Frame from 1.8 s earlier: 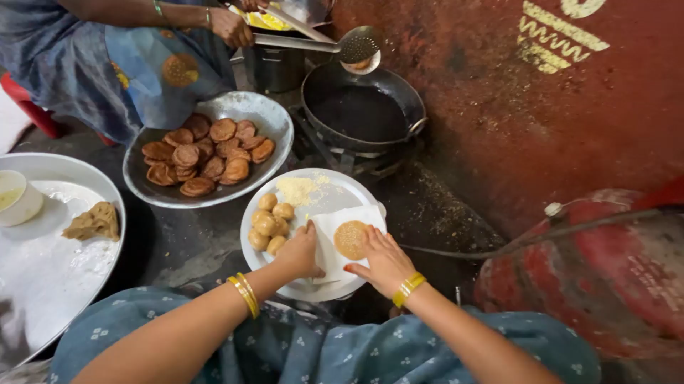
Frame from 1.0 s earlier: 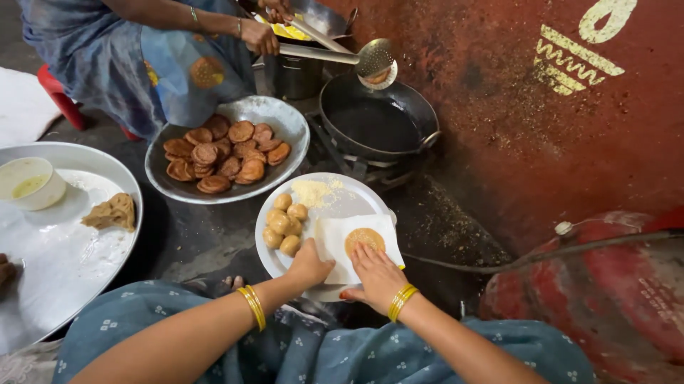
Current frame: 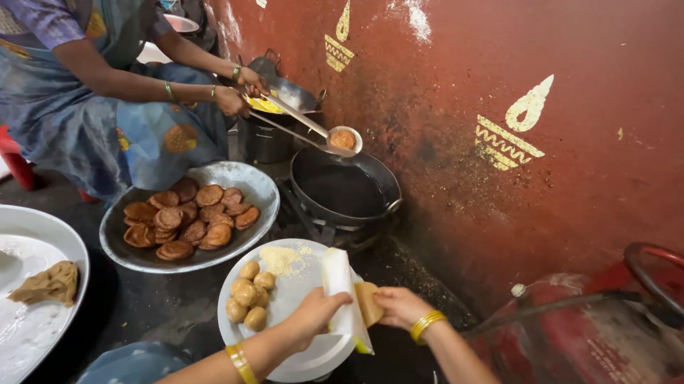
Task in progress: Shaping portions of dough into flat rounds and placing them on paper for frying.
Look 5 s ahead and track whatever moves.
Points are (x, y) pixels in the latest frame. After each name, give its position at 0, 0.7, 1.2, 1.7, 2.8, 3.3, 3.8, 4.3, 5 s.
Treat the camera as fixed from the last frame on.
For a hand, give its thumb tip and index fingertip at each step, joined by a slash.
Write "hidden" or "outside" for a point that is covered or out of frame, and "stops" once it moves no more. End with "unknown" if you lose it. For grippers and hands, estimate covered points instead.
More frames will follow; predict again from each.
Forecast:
flat dough round: (368, 303) (348, 201) (339, 205) (314, 199) stops
tan dough portion: (255, 318) (255, 318) (255, 318) (255, 318) (276, 321) (291, 337) (306, 353) hidden hidden
white paper sheet: (344, 295) (315, 304) (317, 287) (287, 326) stops
left hand: (348, 298)/(348, 298) (308, 320)/(309, 322) (303, 314)/(310, 312) (275, 247)/(278, 237) (269, 279)/(302, 281) (261, 282)/(319, 289) (315, 319)/(344, 326) (328, 309)/(356, 325) (323, 288)/(359, 306)
right hand: (376, 296)/(367, 296) (353, 204)/(353, 200) (349, 211)/(348, 203) (299, 276)/(298, 265) (268, 271)/(261, 251) (233, 379)/(231, 321) (281, 343)/(297, 286) (264, 379)/(277, 310) outside/(284, 325)

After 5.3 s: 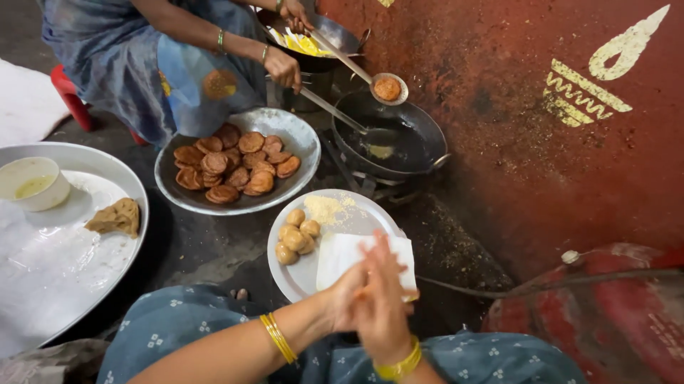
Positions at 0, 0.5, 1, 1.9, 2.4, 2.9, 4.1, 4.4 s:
tan dough portion: hidden (380, 247) (343, 212) (375, 269) (358, 273) hidden (353, 276) (357, 276)
white paper sheet: (366, 265) (356, 284) (359, 277) (374, 288) (362, 284) (372, 276) (372, 279) (370, 282)
left hand: (383, 255)/(412, 283) (355, 293)/(339, 277) (353, 301)/(331, 277) (341, 285)/(336, 262) (321, 270)/(327, 254) (329, 301)/(328, 261) (334, 306)/(328, 263) (333, 308)/(328, 266)
right hand: (361, 287)/(369, 243) (388, 245)/(377, 238) (346, 216)/(342, 203) (380, 270)/(373, 259) (362, 279)/(356, 262) (352, 311)/(351, 273) (353, 301)/(358, 261) (354, 257)/(366, 224)

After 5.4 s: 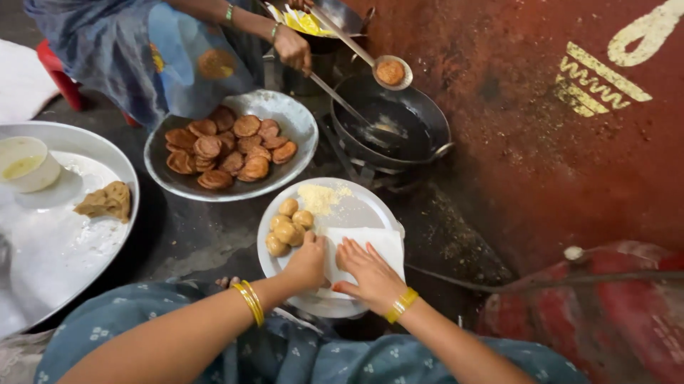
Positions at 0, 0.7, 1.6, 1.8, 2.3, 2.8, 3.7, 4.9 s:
right hand: (336, 287)/(342, 245) (347, 307)/(355, 257) (346, 302)/(356, 254) (343, 285)/(352, 241) (331, 330)/(337, 274) (349, 298)/(360, 254) (329, 327)/(334, 274) (334, 275)/(345, 241)

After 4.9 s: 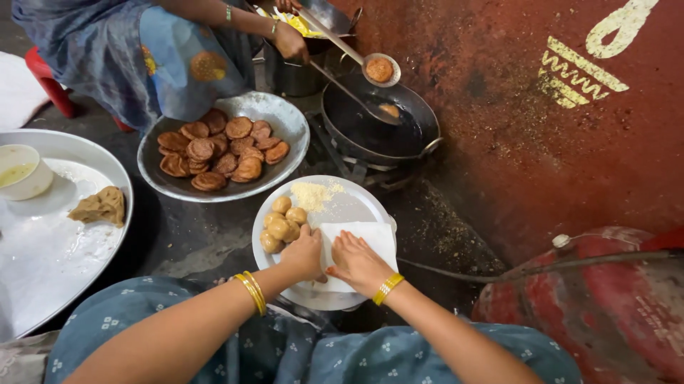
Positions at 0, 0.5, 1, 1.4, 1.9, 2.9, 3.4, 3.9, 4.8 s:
left hand: (322, 284)/(316, 236) (324, 286)/(312, 227) stops
right hand: (327, 271)/(338, 238) (343, 311)/(355, 261) (343, 275)/(355, 231) (328, 283)/(334, 239) (339, 316)/(349, 266) (332, 273)/(346, 232) (332, 312)/(344, 260) (349, 288)/(365, 247) (341, 265)/(360, 228)

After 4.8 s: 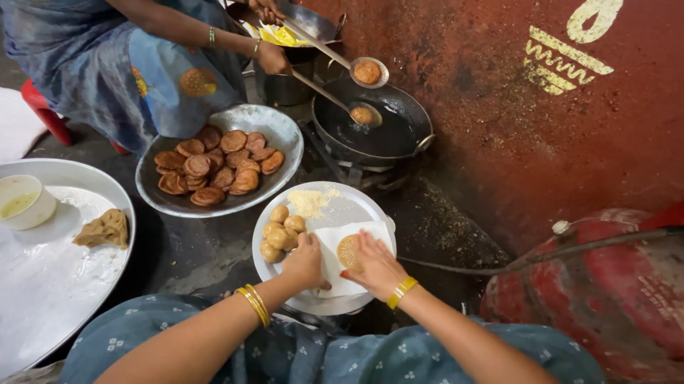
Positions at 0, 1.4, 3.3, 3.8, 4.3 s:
tan dough portion: (354, 252) (359, 245) (368, 158) (364, 144) (364, 144)
white paper sheet: (354, 257) (357, 252) hidden (349, 246) (324, 258)
left hand: (329, 292)/(310, 234) (332, 259)/(331, 261) unknown
right hand: (341, 274)/(358, 235) (353, 266)/(353, 251) (370, 154)/(371, 151) (367, 185)/(364, 181) (332, 231)/(327, 223)

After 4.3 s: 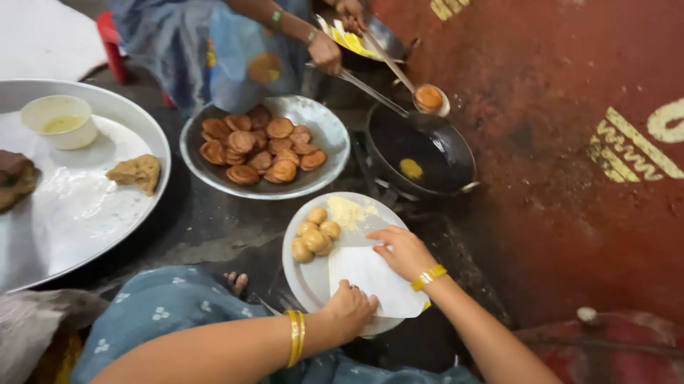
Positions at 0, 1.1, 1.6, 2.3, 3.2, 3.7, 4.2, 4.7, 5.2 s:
tan dough portion: (316, 215) (362, 199) (416, 289) (429, 305) (388, 243) (371, 228) (392, 243) (381, 274) (381, 276)
white paper sheet: (376, 281) (388, 292) (388, 292) (388, 292) (388, 292) (388, 292) (384, 274) (398, 277) (394, 277)
left hand: (369, 319)/(364, 306) (371, 247)/(382, 251) (410, 241)/(429, 246) (422, 274)/(438, 282) (347, 173)/(367, 175) (357, 176)/(375, 180) (344, 278)/(336, 274) (358, 280)/(362, 248) (346, 289)/(350, 254)
right hand: (377, 249)/(372, 239) (367, 199)/(365, 187) (412, 272)/(415, 232) (435, 299)/(450, 250) (396, 245)/(385, 236) (376, 235)/(373, 220) (402, 247)/(392, 238) (379, 297)/(381, 265) (386, 275)/(382, 256)

